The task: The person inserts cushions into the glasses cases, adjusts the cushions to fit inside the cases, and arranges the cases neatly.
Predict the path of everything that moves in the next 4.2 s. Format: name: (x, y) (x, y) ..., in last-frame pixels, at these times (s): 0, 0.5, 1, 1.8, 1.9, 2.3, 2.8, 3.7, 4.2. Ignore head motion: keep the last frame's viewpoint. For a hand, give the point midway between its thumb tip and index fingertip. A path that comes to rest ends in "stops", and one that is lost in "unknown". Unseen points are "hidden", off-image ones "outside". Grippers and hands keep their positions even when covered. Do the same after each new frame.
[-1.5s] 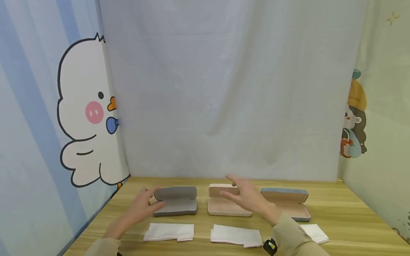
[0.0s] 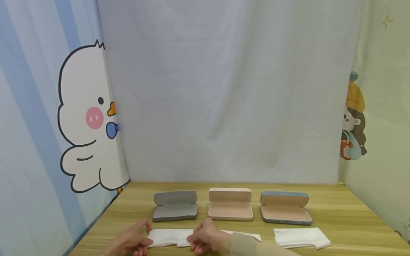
folded white cloth cushion: (170, 238) (171, 237) (173, 229) (174, 212) (174, 210) (174, 207) (175, 208) stops
left hand: (153, 232) (153, 233) (156, 223) (157, 208) (157, 207) (159, 205) (161, 206) (157, 209) (159, 203)
right hand: (188, 234) (188, 236) (189, 226) (189, 209) stops

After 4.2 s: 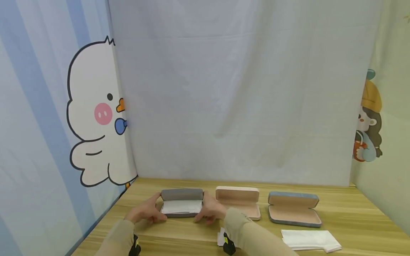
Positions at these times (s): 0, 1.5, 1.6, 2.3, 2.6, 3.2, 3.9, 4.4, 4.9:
left hand: (165, 200) (164, 200) (164, 200) (166, 201) (167, 201) (165, 202) (162, 200) (178, 195) (192, 198)
right hand: (197, 204) (196, 204) (196, 204) (196, 204) (196, 205) (195, 205) (195, 197) (203, 191) (217, 193)

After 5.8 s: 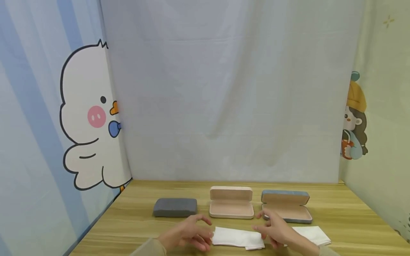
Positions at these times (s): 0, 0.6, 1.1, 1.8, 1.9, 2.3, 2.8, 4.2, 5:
folded white cloth cushion: (238, 238) (238, 238) (238, 238) (235, 236) (235, 235) (236, 228) (234, 222) (230, 206) (231, 208)
left hand: (210, 222) (213, 230) (214, 233) (213, 228) (212, 227) (213, 223) (213, 217) (212, 203) (209, 204)
right hand: (248, 217) (253, 233) (252, 236) (249, 232) (250, 229) (251, 225) (250, 220) (242, 205) (245, 204)

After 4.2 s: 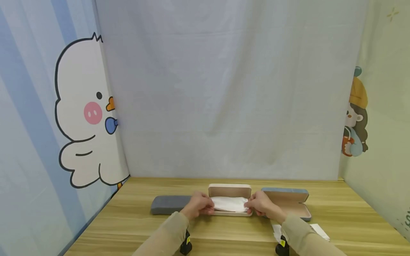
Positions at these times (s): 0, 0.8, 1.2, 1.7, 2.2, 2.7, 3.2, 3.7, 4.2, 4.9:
cream glasses case: (230, 196) (230, 196) (229, 198) (228, 199) (227, 199) (228, 199) (227, 198) (227, 200) stops

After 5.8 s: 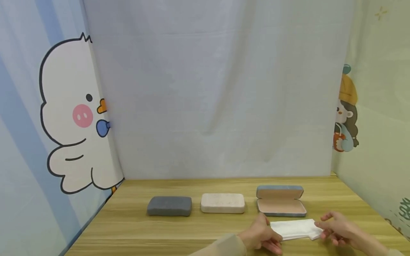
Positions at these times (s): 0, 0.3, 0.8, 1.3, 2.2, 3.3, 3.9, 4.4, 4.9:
folded white cloth cushion: (295, 230) (298, 229) (297, 229) (294, 223) (281, 202) (281, 206) (285, 207) stops
left hand: (269, 226) (271, 227) (273, 233) (271, 226) (259, 203) (257, 207) (256, 201) (260, 200) (262, 199)
right hand: (309, 217) (309, 223) (307, 228) (305, 221) (291, 202) (294, 204) (293, 197) (297, 195) (297, 196)

